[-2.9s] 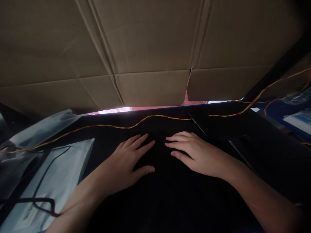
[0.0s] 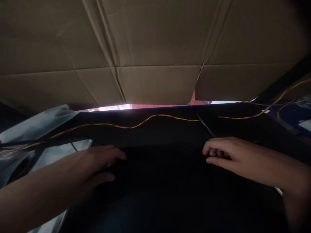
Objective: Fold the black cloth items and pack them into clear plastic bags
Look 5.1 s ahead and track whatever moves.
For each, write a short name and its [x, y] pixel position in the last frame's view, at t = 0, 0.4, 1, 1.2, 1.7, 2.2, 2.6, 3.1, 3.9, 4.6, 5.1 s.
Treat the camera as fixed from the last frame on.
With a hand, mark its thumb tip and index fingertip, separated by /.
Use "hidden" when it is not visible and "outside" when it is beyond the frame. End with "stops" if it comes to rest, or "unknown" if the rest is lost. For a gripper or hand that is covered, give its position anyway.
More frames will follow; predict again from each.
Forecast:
black cloth: [163, 170] [169, 167] [178, 169] [177, 168] [172, 168] [166, 168] [167, 168] [173, 167] [166, 173] [164, 177] [168, 181]
clear plastic zip bag with barcode label: [51, 165] [51, 165] [51, 165] [51, 165] [51, 165] [51, 165] [51, 165] [51, 165] [51, 165] [51, 165] [80, 175]
right hand: [207, 159]/[205, 160] [207, 153]/[206, 145] [220, 155]/[227, 153] [225, 151]/[219, 142] [202, 156]/[189, 142] [181, 164]/[170, 140] [192, 160]/[198, 156] [218, 147]/[222, 139] [169, 166]/[158, 158] [164, 205]/[144, 172] [159, 222]/[144, 185]

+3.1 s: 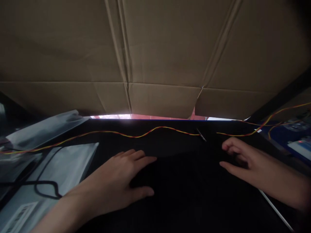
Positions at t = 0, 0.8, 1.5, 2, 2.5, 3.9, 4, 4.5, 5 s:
black cloth: [177, 178] [173, 184] [172, 187] [174, 191] [172, 192] [181, 173] [183, 170] [173, 197] [170, 195]
clear plastic zip bag with barcode label: [52, 183] [52, 183] [52, 183] [82, 187] [123, 192] [132, 183] [134, 184] [140, 195] [153, 195]
left hand: [152, 186]/[157, 158] [167, 196]/[174, 158] unknown
right hand: [218, 161]/[221, 154] [175, 177]/[164, 168] [172, 213]/[154, 180] [169, 230]/[152, 194] [162, 215]/[147, 196] [185, 160]/[178, 147] [187, 159]/[181, 144] [162, 230]/[150, 204] [161, 217]/[146, 198]

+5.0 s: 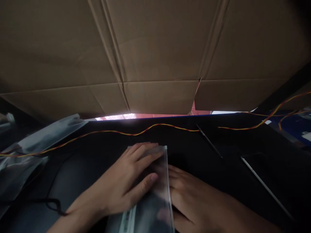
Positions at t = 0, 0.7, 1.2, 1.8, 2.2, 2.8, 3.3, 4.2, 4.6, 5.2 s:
black cloth: [163, 194] [155, 200] [151, 201] [145, 206] [145, 207] [141, 206] [141, 204] [136, 207] [135, 209] [146, 214]
clear plastic zip bag with barcode label: [145, 194] [145, 199] [144, 202] [141, 206] [142, 207] [139, 207] [137, 206] [132, 208] [132, 210] [145, 213]
left hand: [157, 178]/[166, 157] [160, 229]/[169, 151] outside/[173, 158] outside/[169, 162] [158, 229]/[170, 157] unknown
right hand: [153, 217]/[139, 197] outside/[134, 190] outside/[122, 194] [135, 223]/[113, 188] [148, 225]/[129, 210] [155, 214]/[150, 197] [164, 210]/[151, 196] [166, 202]/[159, 204] outside/[160, 226] [160, 170]/[169, 181]

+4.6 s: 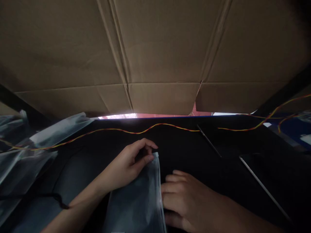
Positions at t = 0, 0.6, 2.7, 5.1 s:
black cloth: [138, 199] [150, 202] [57, 191] hidden
clear plastic zip bag with barcode label: [136, 199] [149, 201] [59, 190] hidden
left hand: [153, 155]/[156, 149] [163, 163]/[158, 175] unknown
right hand: [159, 227]/[161, 216] [162, 164]/[170, 174] [175, 159]/[180, 169] [171, 166]/[171, 144]

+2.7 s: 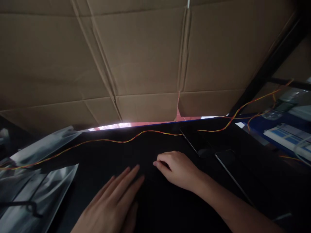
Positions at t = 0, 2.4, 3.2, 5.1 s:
black cloth: [41, 201] hidden [138, 171] [137, 181]
clear plastic zip bag with barcode label: [43, 199] hidden [140, 170] [135, 177]
right hand: [156, 162]/[161, 170] [155, 169]/[156, 149] [163, 156]/[158, 140] [156, 163]/[152, 168]

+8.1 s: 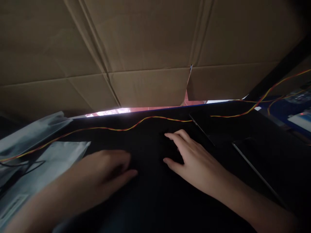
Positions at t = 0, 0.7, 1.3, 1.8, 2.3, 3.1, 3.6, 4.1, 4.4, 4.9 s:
black cloth: [173, 155] [170, 153] [160, 156] [158, 163] [160, 167] [158, 174] [153, 181] stops
left hand: [137, 171]/[125, 180] [124, 185]/[122, 191] [125, 163]/[128, 169] [130, 183]/[140, 163] [118, 185]/[123, 190] [132, 167]/[143, 156] [127, 220]/[147, 157] [131, 224]/[146, 152] [137, 181]/[138, 142] [138, 158]/[139, 137]
right hand: [169, 158]/[164, 137] [209, 120]/[203, 109] [198, 146]/[196, 149] [176, 149]/[189, 158] [190, 161]/[204, 171] [212, 207]/[199, 216] [172, 174]/[170, 174] outside [164, 162]/[155, 145] [165, 159]/[159, 135]

